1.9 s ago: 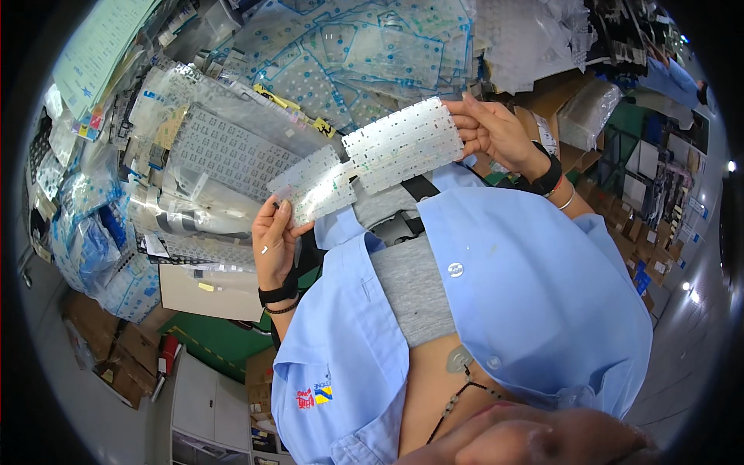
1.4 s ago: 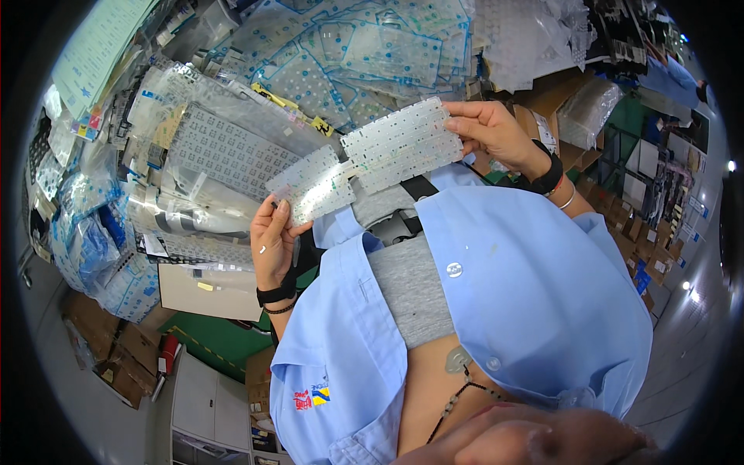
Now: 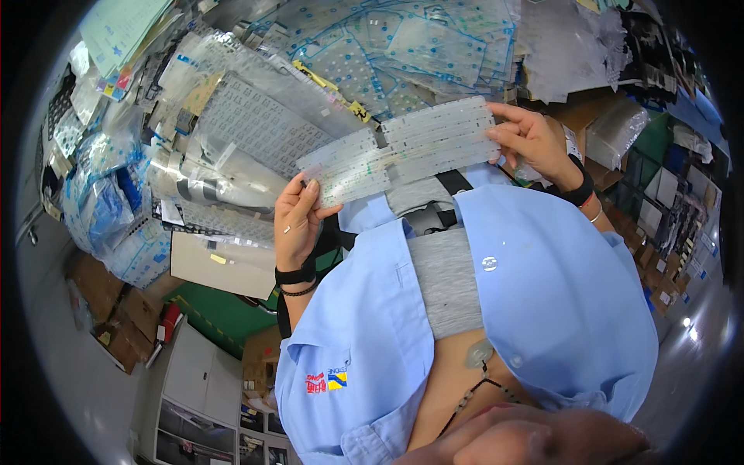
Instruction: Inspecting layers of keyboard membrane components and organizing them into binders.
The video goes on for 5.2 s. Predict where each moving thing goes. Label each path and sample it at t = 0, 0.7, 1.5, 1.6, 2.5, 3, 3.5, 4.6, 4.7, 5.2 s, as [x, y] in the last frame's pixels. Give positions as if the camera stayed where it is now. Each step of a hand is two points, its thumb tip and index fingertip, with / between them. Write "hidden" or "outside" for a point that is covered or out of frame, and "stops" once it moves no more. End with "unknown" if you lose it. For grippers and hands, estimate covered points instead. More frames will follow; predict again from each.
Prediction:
left hand: [311, 183]/[321, 168] [326, 184]/[334, 162] [289, 180]/[329, 163] [289, 178]/[331, 162] [323, 182]/[330, 156] [323, 184]/[328, 157] [290, 175]/[326, 158] [316, 183]/[323, 156] [316, 183]/[323, 157] [291, 176]/[319, 158]
right hand: [493, 133]/[479, 106] [505, 118]/[494, 104] stops

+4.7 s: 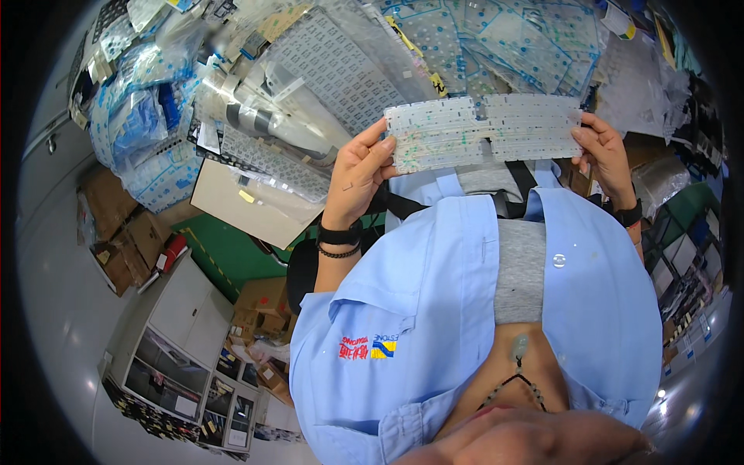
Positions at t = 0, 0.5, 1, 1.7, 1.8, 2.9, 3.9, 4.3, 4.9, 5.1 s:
left hand: [389, 138]/[399, 115] [363, 124]/[393, 115] [351, 119]/[394, 113] [379, 128]/[396, 112] [381, 130]/[396, 113] [390, 142]/[395, 119] [363, 128]/[392, 118] [385, 139]/[394, 120] stops

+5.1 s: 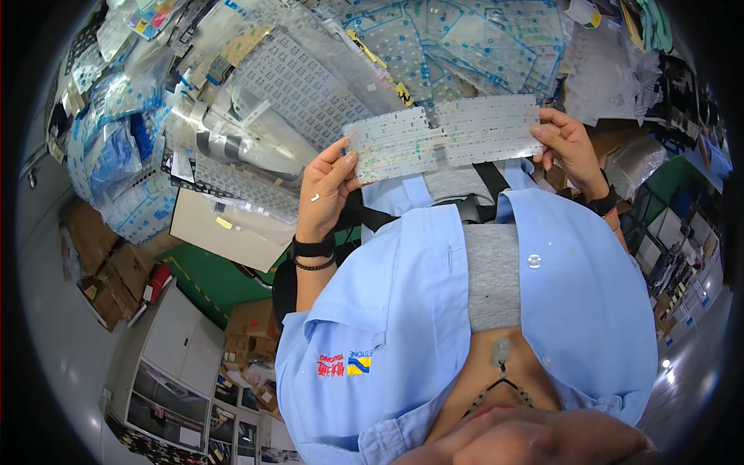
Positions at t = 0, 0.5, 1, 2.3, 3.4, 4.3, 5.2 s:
translucent keyboard membrane sheet: [441, 136] [438, 136] [435, 139] [435, 134] [437, 125] [397, 104] [406, 112]
clear keyboard film layer: [441, 136] [438, 136] [435, 139] [434, 135] [437, 125] [495, 16] [502, 22]
left hand: [349, 154]/[357, 137] [348, 155]/[356, 138] [347, 156]/[355, 140] [341, 155]/[353, 139] [343, 149]/[352, 132] [341, 131]/[350, 120] [354, 153]/[353, 138]
right hand: [539, 129]/[530, 113] [537, 131]/[527, 114] [533, 132]/[524, 115] [541, 118]/[519, 110] [550, 110]/[524, 104] [565, 52]/[559, 43] [565, 47]/[560, 36]

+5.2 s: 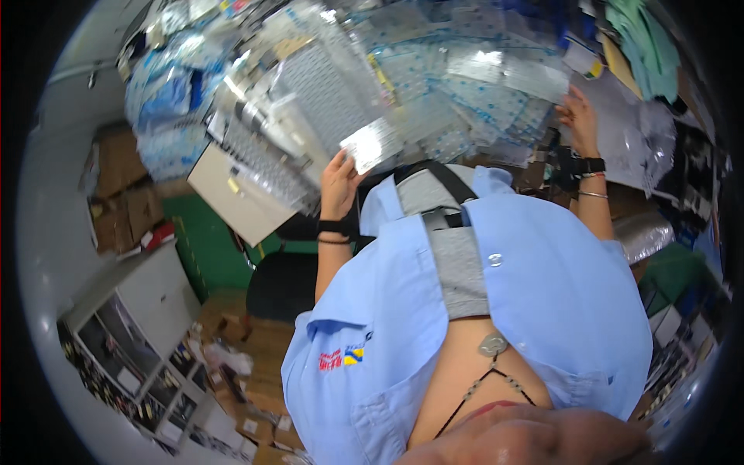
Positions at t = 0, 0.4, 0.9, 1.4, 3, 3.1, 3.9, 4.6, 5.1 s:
translucent keyboard membrane sheet: [398, 130] [387, 139] [403, 60] [306, 28] [302, 71] [301, 71] [318, 113] [318, 113] hidden
clear keyboard film layer: [507, 71] [478, 66] hidden hidden hidden hidden hidden hidden hidden
bundle of bagged keyboard sample sheets: [265, 142] [265, 142] [265, 142] [265, 142] [265, 142] [265, 142] [276, 149] [272, 153] [324, 87]
left hand: [350, 157]/[354, 146] [348, 163]/[353, 150] [304, 98]/[296, 87] [293, 71]/[297, 69] [294, 68]/[296, 64] [295, 68]/[297, 64] [271, 168]/[266, 191] [260, 171]/[262, 171] [291, 156]/[267, 164]
right hand: [563, 98]/[562, 89] [515, 99]/[523, 71] [410, 51]/[394, 42] [329, 5]/outside [307, 41]/[314, 42] [303, 40]/[310, 40] [318, 81]/[316, 79] [358, 139]/[356, 134] [328, 90]/[331, 70]

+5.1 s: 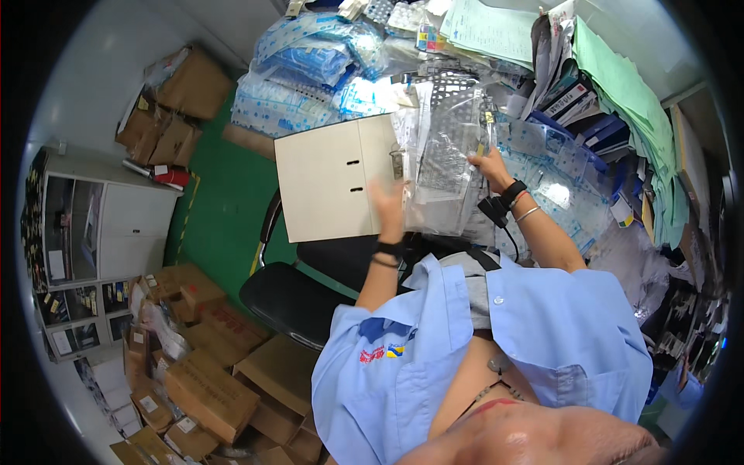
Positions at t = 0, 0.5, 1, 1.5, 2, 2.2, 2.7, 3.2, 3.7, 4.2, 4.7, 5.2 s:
black lever-arch binder: [378, 177] [403, 171] [438, 166] [473, 177] [485, 278] [476, 311] [442, 351] [410, 331] [289, 235] [209, 161] [154, 167] [124, 218]
left hand: [403, 184]/[374, 177] [357, 230]/[363, 223] [391, 167]/[399, 166] [424, 202]/[412, 164] [438, 330]/[420, 291] [424, 366]/[413, 344] [423, 397]/[404, 387] [409, 377]/[392, 372] [286, 280]/[263, 286] [191, 189]/[182, 196] [140, 184]/[142, 194] [119, 225]/[122, 234]
right hand: [465, 154]/[468, 142] [478, 159]/[493, 152] [481, 141]/[469, 152] [519, 155]/[495, 153] [547, 243]/[536, 219] [525, 279]/[522, 256] [477, 282]/[462, 264] [422, 269]/[406, 258] [310, 173]/[303, 173] [237, 121]/[239, 122] [169, 130]/[172, 133] [119, 195]/[121, 200]

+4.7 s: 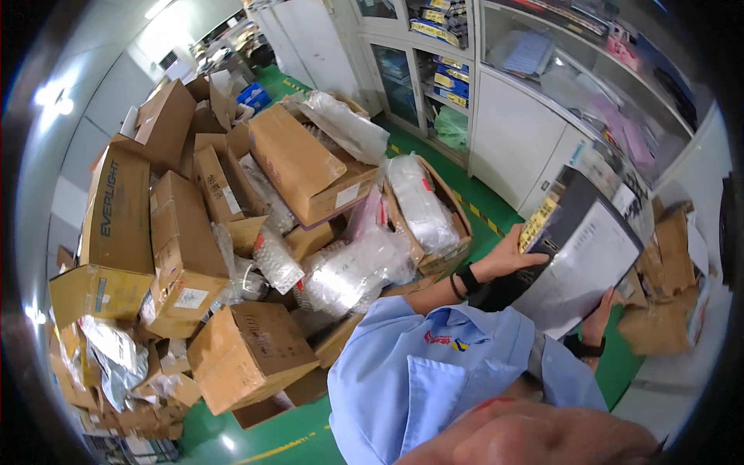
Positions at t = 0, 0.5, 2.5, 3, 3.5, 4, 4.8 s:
black lever-arch binder: [570, 256] [505, 143] [434, 6] outside outside [436, 6] outside
left hand: [545, 259]/[532, 230] [491, 148]/[476, 147] [415, 41]/[417, 42] [421, 0]/[427, 2] [418, 7]/[429, 10] [408, 13]/[417, 15] outside
right hand: [611, 291]/[607, 280] [545, 125]/[537, 124] outside outside [423, 6]/outside [434, 49]/[435, 51] [429, 36]/[437, 38]

